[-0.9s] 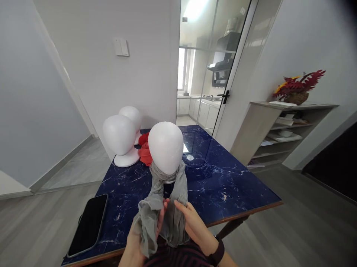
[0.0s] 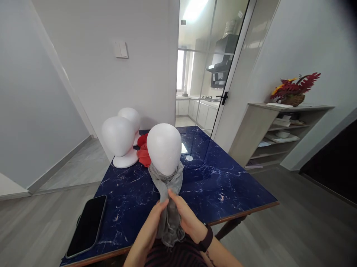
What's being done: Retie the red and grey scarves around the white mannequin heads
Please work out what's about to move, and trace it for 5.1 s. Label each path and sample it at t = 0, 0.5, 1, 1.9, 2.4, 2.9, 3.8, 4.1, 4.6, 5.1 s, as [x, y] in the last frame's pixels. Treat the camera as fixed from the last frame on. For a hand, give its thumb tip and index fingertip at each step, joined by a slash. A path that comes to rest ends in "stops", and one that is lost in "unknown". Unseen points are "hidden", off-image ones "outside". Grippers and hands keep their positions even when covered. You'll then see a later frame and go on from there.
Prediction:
right hand: [169, 192]/[163, 194] [173, 192]/[178, 185] [176, 195]/[176, 189] [169, 200]/[164, 201] [176, 189]/[168, 194] [180, 183]/[182, 182] [176, 178]/[173, 175] [174, 178]/[173, 179] [174, 176]/[174, 185] [172, 179]/[175, 190]

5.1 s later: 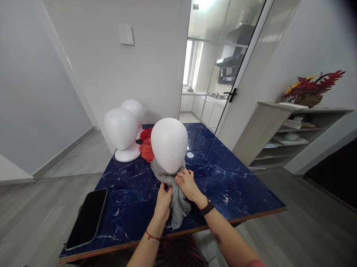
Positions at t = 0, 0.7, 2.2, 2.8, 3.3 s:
grey scarf: [176, 193] [173, 185] [173, 194] stops
left hand: [178, 185]/[172, 179] [175, 183]/[174, 184] [163, 199]/[164, 198] [173, 181]/[172, 180] [170, 186]/[169, 190]
right hand: [175, 176]/[178, 188] [176, 192]/[179, 179] [186, 196]/[185, 184] [177, 178]/[179, 183] [172, 190]/[176, 185]

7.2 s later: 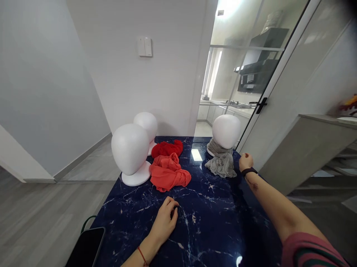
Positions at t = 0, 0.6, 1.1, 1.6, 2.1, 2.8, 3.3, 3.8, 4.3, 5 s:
white mannequin head: [131, 152] [131, 152] [131, 152] [130, 152] [138, 152] [166, 177] [171, 181] [170, 184] stops
coral red scarf: [168, 173] [166, 177] [185, 212] [238, 226] [238, 222] [261, 223] [251, 228] [287, 242] outside outside
left hand: [177, 208]/[181, 208] [165, 203]/[169, 200] [147, 199]/[145, 190] [143, 173]/[121, 169] [150, 174]/[137, 168] [176, 205]/[158, 192] [177, 207]/[158, 191] [178, 209]/[159, 193] outside outside

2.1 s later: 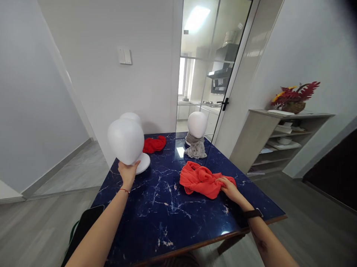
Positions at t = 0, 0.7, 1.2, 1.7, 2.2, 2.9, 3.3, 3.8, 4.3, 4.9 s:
white mannequin head: [127, 143] [151, 156] [155, 158] stops
coral red scarf: [203, 181] [212, 175] [205, 175] [212, 167] [214, 194] [195, 201] [182, 204] [175, 230] [173, 202] [179, 205]
left hand: [139, 161]/[127, 158] [161, 177]/[146, 171] [162, 178]/[146, 170] [163, 180]/[147, 171] [183, 244]/[180, 227] [131, 233]/[136, 228] [117, 234]/[109, 235] [153, 230]/[159, 221] [120, 215]/[125, 212] [132, 222]/[138, 207]
right hand: [219, 186]/[214, 184] [198, 171]/[197, 165] [201, 164]/[198, 163] [218, 147]/[211, 140] outside [209, 199]/[204, 192] [207, 203]/[202, 198] [189, 241]/[189, 244] [230, 184]/[231, 184] [228, 195]/[222, 188]

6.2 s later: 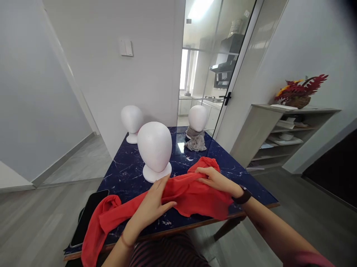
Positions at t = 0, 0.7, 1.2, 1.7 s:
coral red scarf: [181, 197] [175, 210] [176, 205] [174, 204]
left hand: [171, 202]/[168, 177] [140, 205]/[139, 204] [134, 201]/[139, 204] [129, 204]/[135, 205]
right hand: [197, 179]/[195, 179] [218, 185]/[220, 183] [220, 182]/[218, 184] [214, 190]/[213, 189]

